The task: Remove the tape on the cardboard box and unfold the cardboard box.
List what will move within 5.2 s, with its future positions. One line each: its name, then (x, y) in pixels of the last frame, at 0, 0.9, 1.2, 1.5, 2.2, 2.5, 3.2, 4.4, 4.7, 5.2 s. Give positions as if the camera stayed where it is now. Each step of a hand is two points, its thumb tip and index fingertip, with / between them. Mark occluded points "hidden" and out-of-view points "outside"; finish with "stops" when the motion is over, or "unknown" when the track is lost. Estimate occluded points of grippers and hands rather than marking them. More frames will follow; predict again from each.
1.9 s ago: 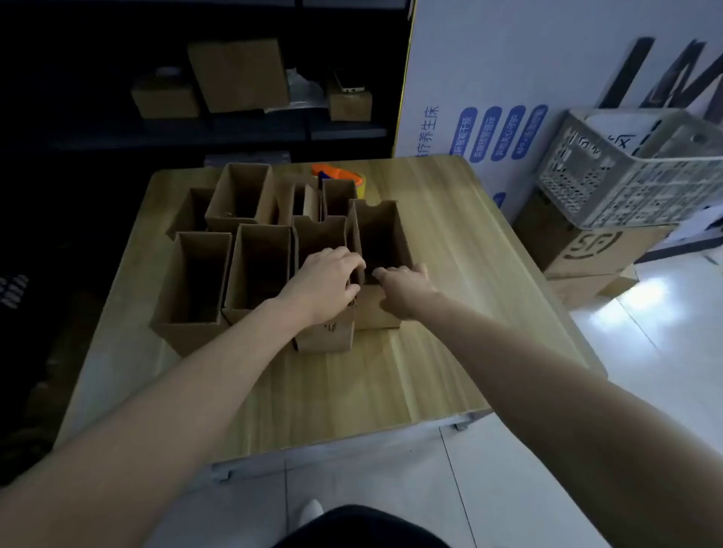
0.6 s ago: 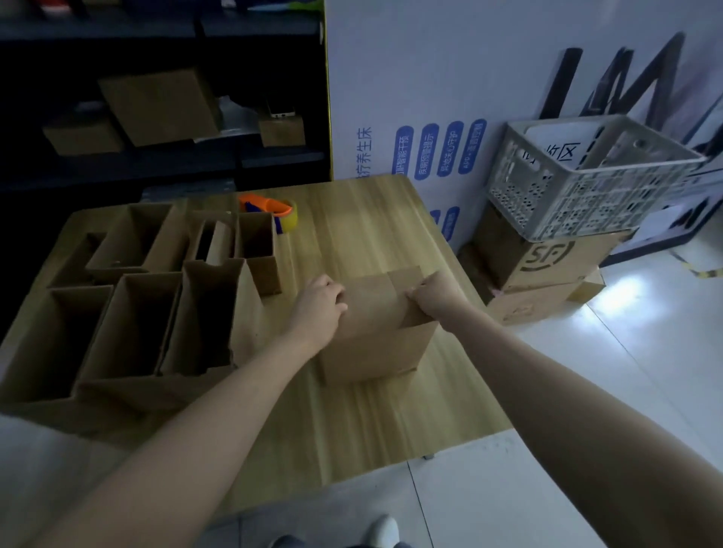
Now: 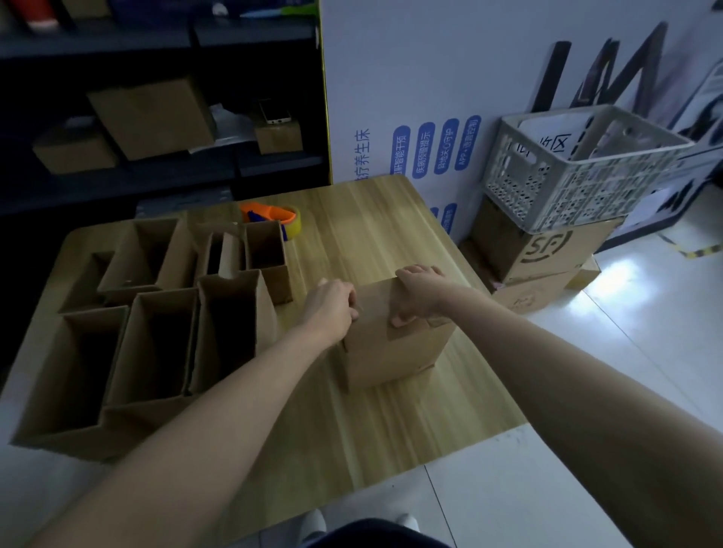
brown cardboard box with notched flaps: (395, 337) (395, 338) (394, 339) (395, 337) (394, 335) (395, 335) (392, 325) (389, 317) (388, 312) (379, 329)
left hand: (356, 305)/(354, 294) (360, 302)/(357, 304) (392, 306)/(378, 302) (390, 303)/(375, 300) (361, 302)/(354, 285) (349, 304)/(342, 294) (373, 336)/(348, 278) (357, 356)/(363, 268) (354, 352)/(360, 265) (356, 309)/(347, 280)
right hand: (391, 320)/(394, 273) (392, 322)/(394, 273) (392, 325)/(396, 272) (398, 330)/(393, 271) (397, 329)/(391, 271) (397, 327)/(392, 271) (390, 297)/(400, 252) (422, 280)/(421, 278) (402, 238)/(418, 245) (395, 332)/(384, 266)

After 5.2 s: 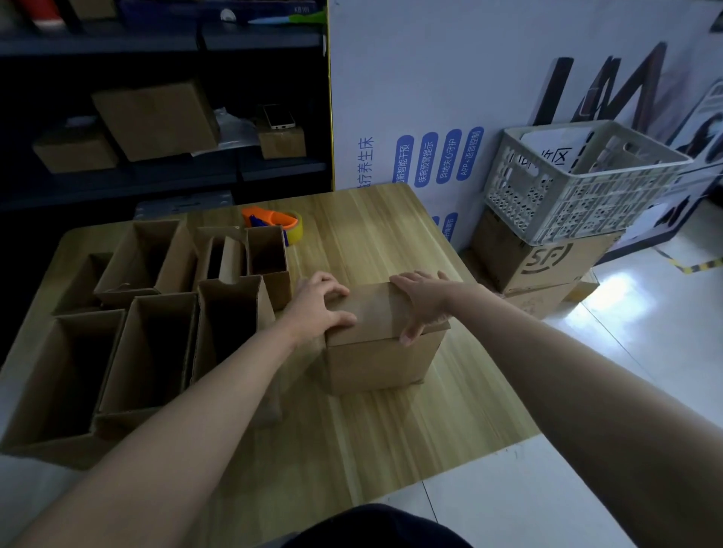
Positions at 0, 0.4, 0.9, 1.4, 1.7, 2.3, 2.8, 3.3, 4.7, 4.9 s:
left hand: (360, 317)/(350, 288) (349, 312)/(343, 296) (333, 304)/(332, 301) (335, 302)/(334, 304) (334, 302)/(331, 301) (328, 304)/(324, 306) (325, 305)/(327, 303) (326, 301)/(329, 294) (336, 306)/(332, 302) (335, 302)/(330, 301)
right hand: (399, 342)/(388, 274) (399, 344)/(391, 276) (398, 344)/(391, 279) (397, 344)/(392, 282) (398, 344)/(392, 282) (396, 345)/(392, 283) (398, 345)/(394, 284) (388, 348)/(385, 279) stops

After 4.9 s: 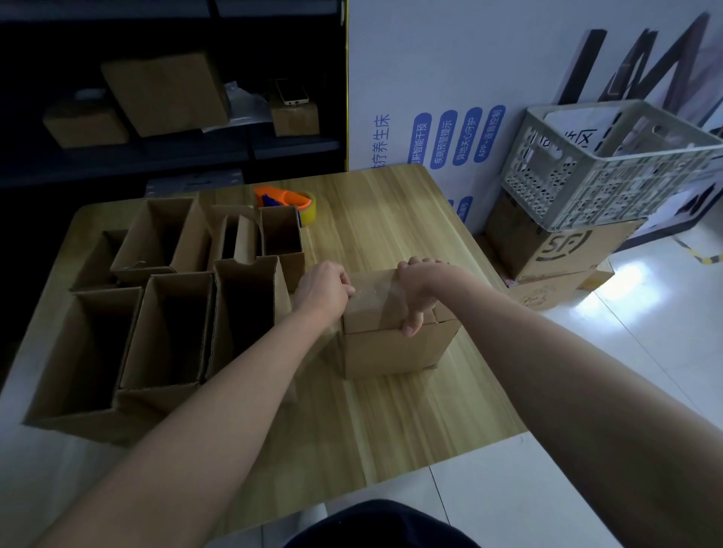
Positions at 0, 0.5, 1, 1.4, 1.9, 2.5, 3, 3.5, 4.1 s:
brown cardboard box with notched flaps: (395, 325) (396, 325) (395, 326) (396, 327) (396, 323) (378, 280) (369, 306) (392, 309) (405, 313)
strip of clear tape: hidden hidden hidden hidden hidden (340, 251) (358, 276) (350, 273) (356, 276)
left hand: (353, 285)/(348, 284) (349, 286)/(350, 282) (349, 284)/(347, 283) (347, 288)/(351, 290) (348, 287)/(352, 292) (320, 245)/(315, 237) (373, 285)/(356, 277) (320, 268)/(324, 267) (344, 275)/(348, 272)
right hand: (403, 335)/(403, 269) (403, 333)/(405, 269) (403, 335)/(405, 268) (402, 334)/(404, 270) (402, 330)/(402, 265) (374, 295)/(377, 208) (377, 333)/(393, 257) (430, 328)/(424, 259) (389, 327)/(385, 261)

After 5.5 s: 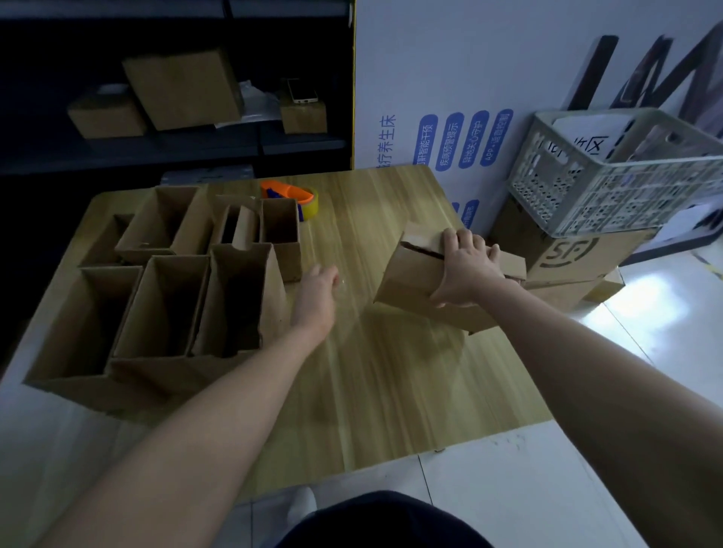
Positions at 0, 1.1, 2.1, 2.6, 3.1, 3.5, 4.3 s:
brown cardboard box with notched flaps: (443, 280) (417, 310) (407, 280) (387, 264) (399, 272) (419, 258) (414, 323)
strip of clear tape: (341, 292) (330, 364) stops
left hand: (335, 282)/(339, 284) (378, 281)/(351, 274) (371, 272)/(360, 281) (333, 247)/(330, 253) (325, 216)/(354, 250) (385, 282)/(371, 300) (389, 333)/(370, 332)
right hand: (430, 302)/(443, 233) (405, 298)/(415, 253) (428, 256)/(456, 233) (433, 266)/(439, 265) (462, 300)/(455, 300) (468, 258)/(463, 266) (447, 314)/(462, 303)

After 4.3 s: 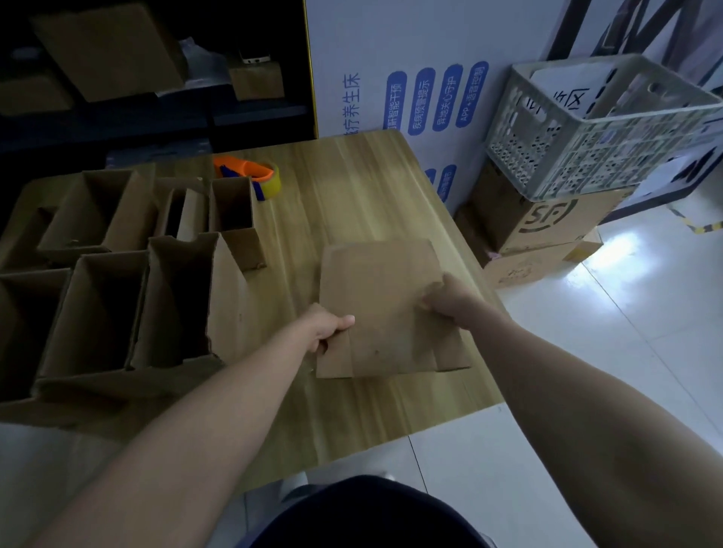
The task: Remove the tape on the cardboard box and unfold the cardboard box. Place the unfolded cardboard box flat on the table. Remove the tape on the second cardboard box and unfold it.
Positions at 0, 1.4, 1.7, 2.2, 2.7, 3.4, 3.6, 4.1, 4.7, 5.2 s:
brown cardboard box with notched flaps: (384, 307) (367, 249) (361, 218) (340, 212) stops
brown cardboard box with white label: (192, 311) (192, 311) (192, 311) (192, 311) (188, 324) (208, 271) (297, 265) (382, 307) (393, 309) (396, 311)
left hand: (357, 321)/(339, 320) (336, 299)/(337, 273) (334, 270)/(335, 244) (321, 230)/(324, 216) (156, 257)/(171, 241) (136, 220)/(127, 192) (235, 273)/(230, 224) (326, 304)/(325, 267) (344, 280)/(339, 269) (362, 271)/(355, 271)
right hand: (418, 296)/(435, 281) (386, 294)/(390, 250) (383, 256)/(393, 229) (353, 238)/(353, 223) (159, 356)/(173, 321) (220, 219)/(224, 227) (328, 207)/(318, 217) (424, 277)/(424, 283) (424, 275)/(402, 238) (424, 289)/(404, 244)

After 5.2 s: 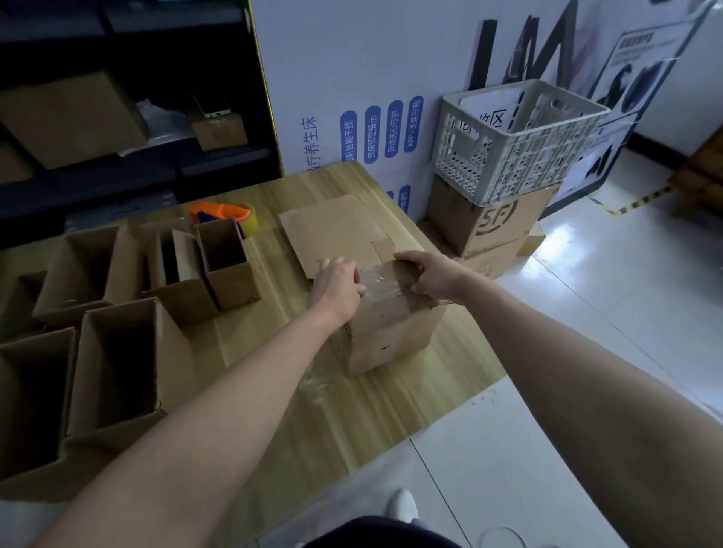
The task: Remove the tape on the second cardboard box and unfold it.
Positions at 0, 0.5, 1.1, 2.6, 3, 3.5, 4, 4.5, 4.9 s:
brown cardboard box with white label: (393, 314) (386, 302) (405, 304) (385, 304) (400, 301) (415, 293) (434, 297) (440, 308) (445, 273)
strip of clear tape: hidden hidden hidden (336, 280) (360, 265) (352, 286) (400, 269) (351, 278) (305, 291)
left hand: (361, 281)/(354, 282) (366, 312)/(341, 263) (336, 263)/(315, 257) (331, 278)/(325, 273) (344, 271)/(340, 260) (344, 277)/(345, 278) (409, 270)/(395, 275) (313, 285)/(317, 286) (246, 300)/(246, 295)
right hand: (416, 287)/(392, 253) (408, 245)/(427, 227) (423, 252)/(431, 251) (395, 258)/(375, 246) (364, 296)/(358, 220) (438, 287)/(417, 233) (425, 314)/(419, 239) (428, 320)/(422, 253) (430, 289)/(432, 221)

